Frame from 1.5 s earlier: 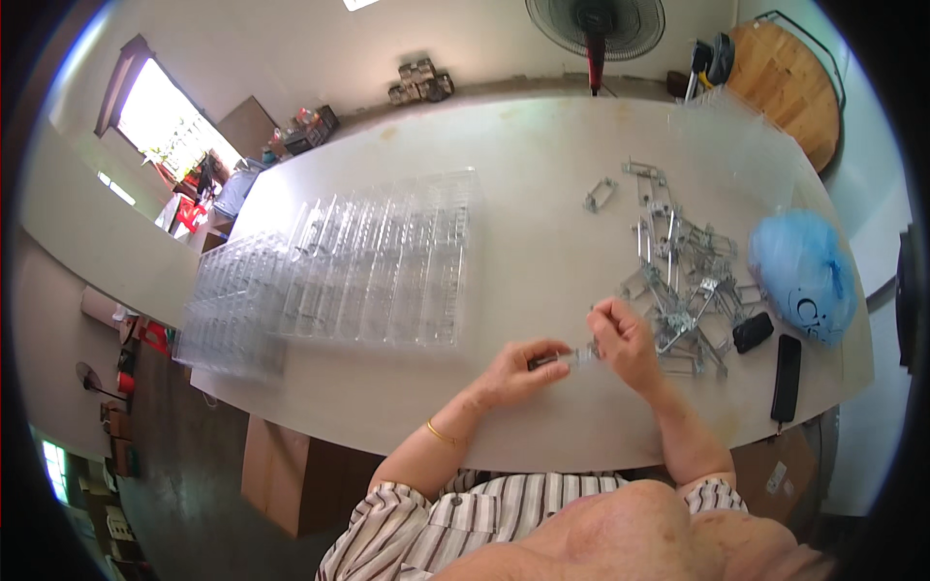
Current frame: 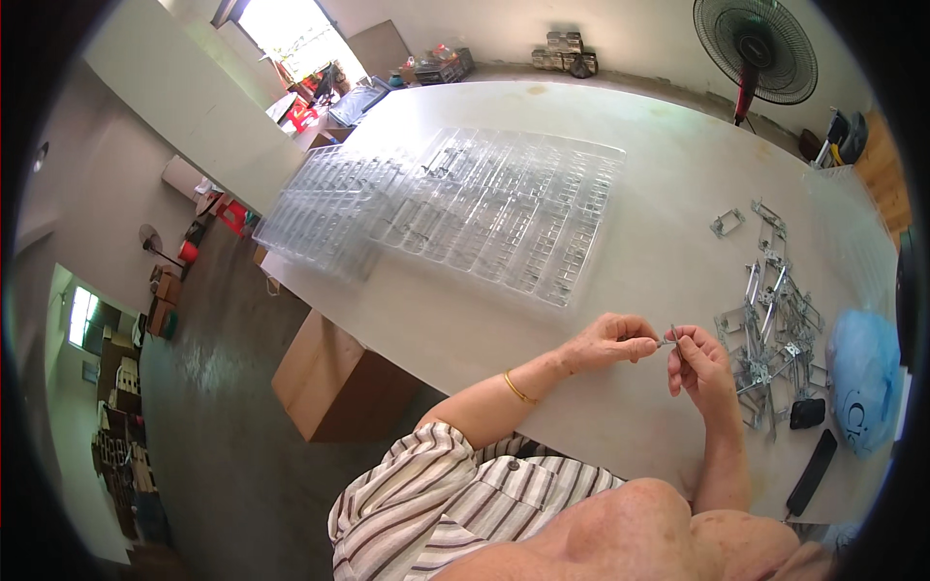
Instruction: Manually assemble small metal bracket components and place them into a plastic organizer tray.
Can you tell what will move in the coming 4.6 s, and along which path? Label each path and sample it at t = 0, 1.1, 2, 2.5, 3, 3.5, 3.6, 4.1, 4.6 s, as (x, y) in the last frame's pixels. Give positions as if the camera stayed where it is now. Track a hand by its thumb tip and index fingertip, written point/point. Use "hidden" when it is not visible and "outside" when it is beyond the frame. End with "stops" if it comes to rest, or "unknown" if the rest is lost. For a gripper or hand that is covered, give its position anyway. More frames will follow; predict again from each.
long metal bracket frame: (651, 343) (638, 319) (648, 335) (655, 335) (671, 342) (670, 327) (667, 333) (673, 331) (519, 255)
thin metal hand tool: (674, 337) (673, 323) (668, 333) (698, 323) (710, 331) (713, 310) (712, 315) (728, 318) (638, 359)
left hand: (655, 344)/(653, 347) (636, 305)/(649, 324) (654, 340)/(653, 337) (660, 342)/(655, 333) (655, 343)/(659, 327) (643, 324)/(650, 319) (643, 326)/(647, 327) (649, 325)/(643, 329) (539, 232)/(535, 239)
right hand: (685, 333)/(671, 337) (678, 334)/(673, 334) (674, 340)/(667, 346) (698, 330)/(693, 327) (708, 336)/(700, 333) (713, 321)/(705, 317) (711, 325)/(703, 322) (724, 328)/(719, 326) (644, 362)/(648, 360)

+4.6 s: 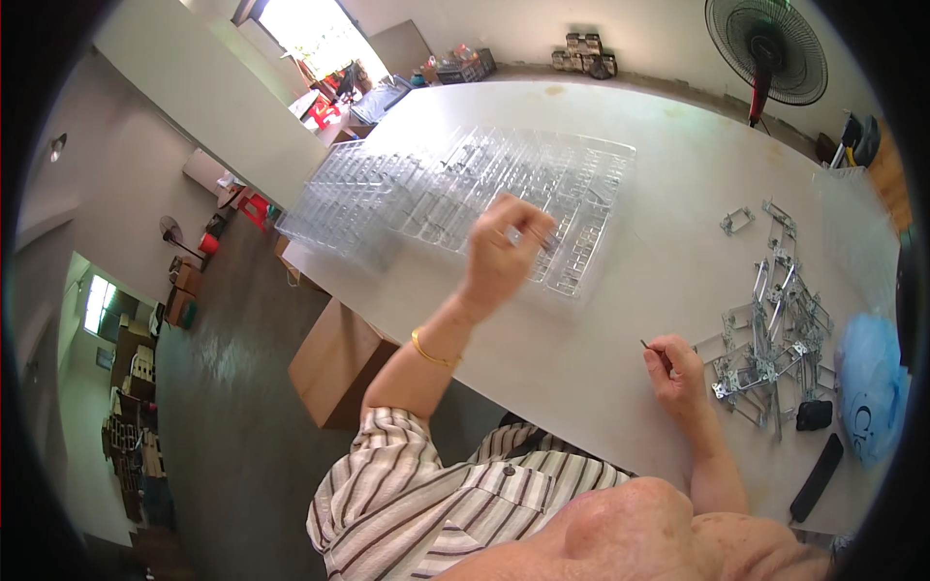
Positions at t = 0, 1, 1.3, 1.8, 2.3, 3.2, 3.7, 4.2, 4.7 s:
long metal bracket frame: (535, 237) (488, 151) (487, 157) (491, 155) (483, 160) (483, 160) (483, 160) (483, 160) hidden
thin metal hand tool: (650, 349) (661, 355) (660, 354) (660, 351) (688, 328) (682, 331) (680, 332) (681, 348) (658, 352)
left hand: (555, 218)/(551, 225) (487, 153)/(479, 158) (492, 159)/(484, 166) (492, 154)/(486, 155) (636, 372)/(650, 360) (656, 374)/(650, 367) (658, 372)/(647, 366) (651, 382)/(644, 375) (643, 373)/(635, 369)
right hand: (656, 351)/(660, 350) (659, 356)/(664, 356) (659, 358)/(664, 356) (658, 356)/(663, 355) (682, 338)/(680, 335) (680, 337)/(680, 336) (679, 338)/(678, 337) (673, 355)/(678, 351) (658, 357)/(666, 349)

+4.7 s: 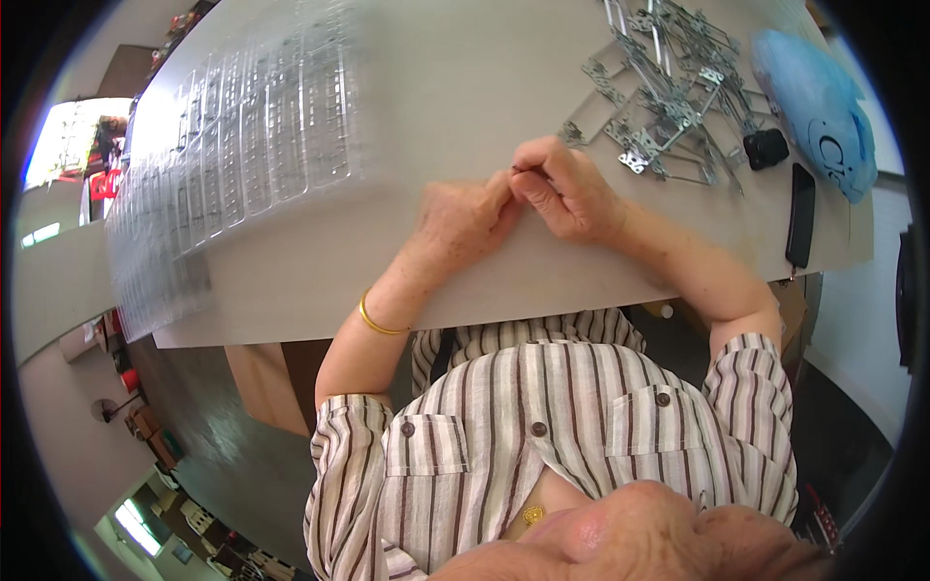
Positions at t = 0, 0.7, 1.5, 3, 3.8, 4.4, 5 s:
long metal bracket frame: (589, 116) (589, 116) (548, 129) (509, 182) (499, 164) (487, 163) (491, 176)
thin metal hand tool: (516, 170) (491, 274) (485, 256) (537, 103) (535, 101) (525, 124) (513, 136)
left hand: (516, 196)/(504, 199) (547, 140)/(530, 120) (536, 147)/(515, 141) (507, 180)/(494, 151) (489, 137)/(512, 161) (485, 146)/(489, 143) (512, 172)/(497, 148)
right hand: (519, 176)/(523, 160) (515, 271)/(510, 264) (503, 263)/(512, 250) (541, 119)/(543, 108) (541, 118)/(540, 107) (540, 135)/(541, 126) (532, 139)/(525, 133)

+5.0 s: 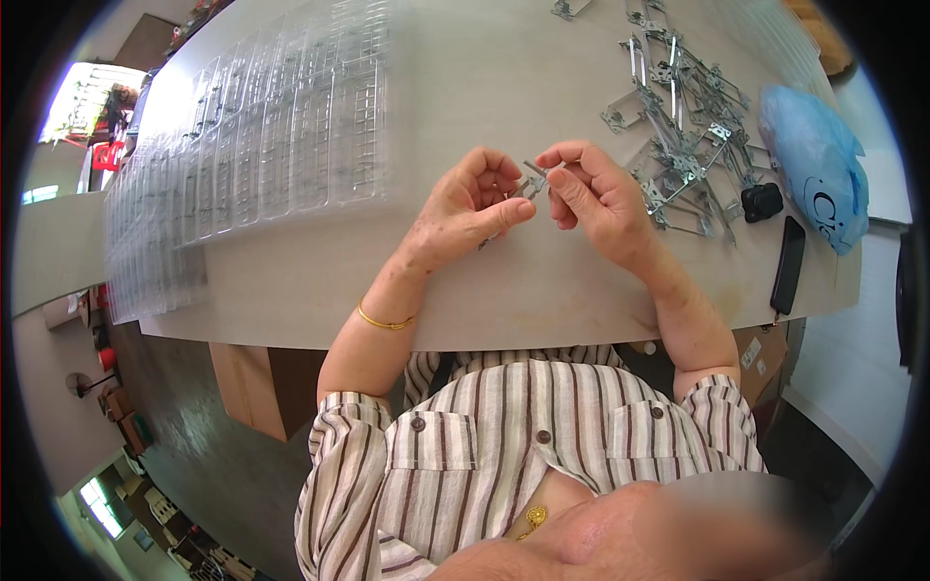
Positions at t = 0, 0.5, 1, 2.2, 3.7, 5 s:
long metal bracket frame: (513, 205) (532, 215) (494, 191) (530, 211) (517, 209) (524, 186)
thin metal hand tool: (536, 170) (544, 162) (551, 155) (560, 186) (542, 181) (551, 156)
left hand: (530, 203)/(517, 178) (542, 233)/(536, 192) (492, 167)/(516, 159) (540, 219)/(538, 198) (516, 195)/(523, 176) (527, 222)/(526, 159)
right hand: (553, 176)/(546, 168) (561, 171)/(562, 171) (560, 168)/(557, 166) (573, 176)/(556, 187) (560, 191)/(571, 189) (570, 155)/(569, 165)

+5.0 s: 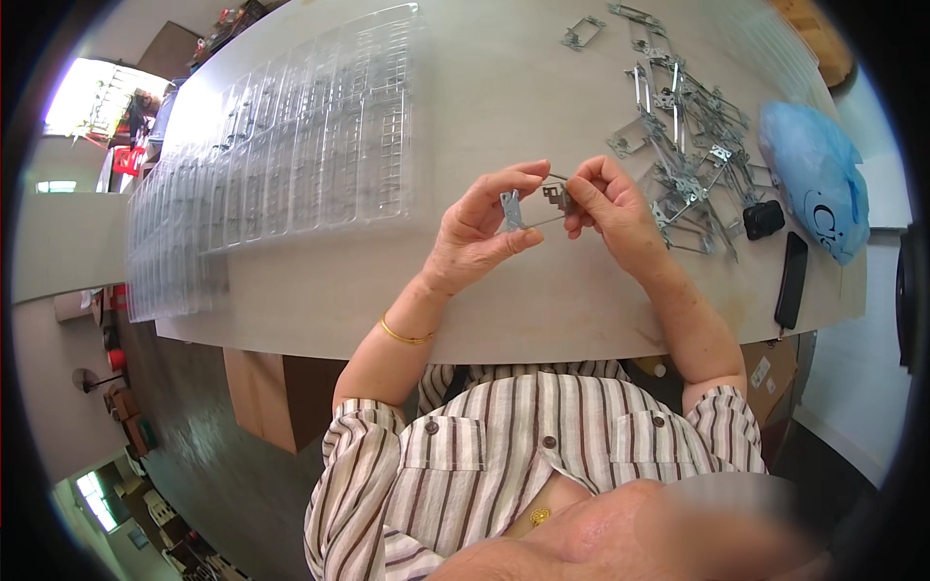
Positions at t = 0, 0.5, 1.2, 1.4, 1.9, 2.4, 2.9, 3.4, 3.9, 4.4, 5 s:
long metal bracket frame: (535, 205) (540, 209) (525, 206) (530, 204) (534, 215) (542, 217) (538, 214) (524, 205) (534, 211) (558, 228) (522, 201)
thin metal hand tool: (559, 177) (570, 172) (567, 175) (568, 176) (560, 184) (563, 193) (597, 157) (562, 180) (558, 180) (580, 188) (573, 172)
left hand: (537, 238)/(536, 179) (505, 185)/(529, 182) (516, 199)/(528, 210) (522, 207)/(530, 206) (542, 228)/(542, 193) (552, 240)/(556, 199) (542, 238)/(554, 203) (516, 212)/(536, 183) (530, 227)/(541, 193) (551, 247)/(563, 213) (518, 213)/(538, 189)
right hand: (577, 176)/(576, 186) (586, 178)/(594, 177) (582, 183)/(589, 179) (584, 182)/(592, 182) (580, 188)/(574, 196) (577, 192)/(565, 196) (601, 170)/(598, 167) (573, 193)/(571, 186) (574, 189)/(567, 183) (586, 188)/(578, 199) (580, 187)/(577, 185)

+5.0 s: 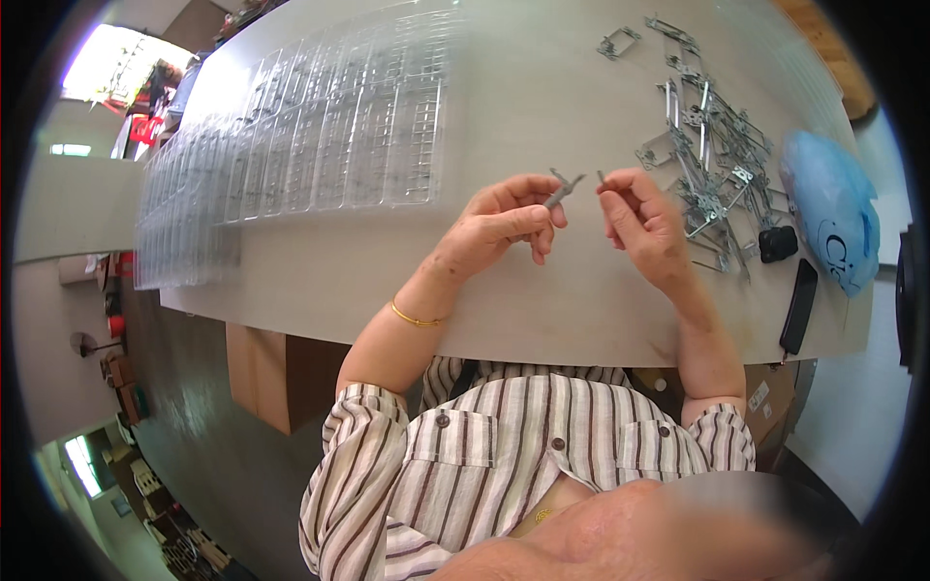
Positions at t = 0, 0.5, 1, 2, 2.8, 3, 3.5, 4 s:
long metal bracket frame: (549, 203) (551, 208) (560, 214) (575, 221) (591, 216) (603, 205) (586, 175) (480, 137)
thin metal hand tool: (602, 180) (585, 198) (588, 205) (606, 188) (597, 193) (594, 191) (593, 193) (584, 201)
left hand: (546, 215)/(566, 193) (549, 216)/(563, 190) (560, 231)/(568, 202) (544, 196)/(566, 191) (573, 227)/(580, 205) (575, 226)/(580, 210) (569, 204)/(571, 209) (466, 163)/(471, 161)
right hand: (608, 195)/(605, 193) (592, 213)/(591, 212) (595, 214)/(599, 212) (611, 203)/(603, 204) (607, 196)/(601, 204) (607, 194)/(601, 201) (604, 196)/(594, 202) (591, 201)/(589, 206)

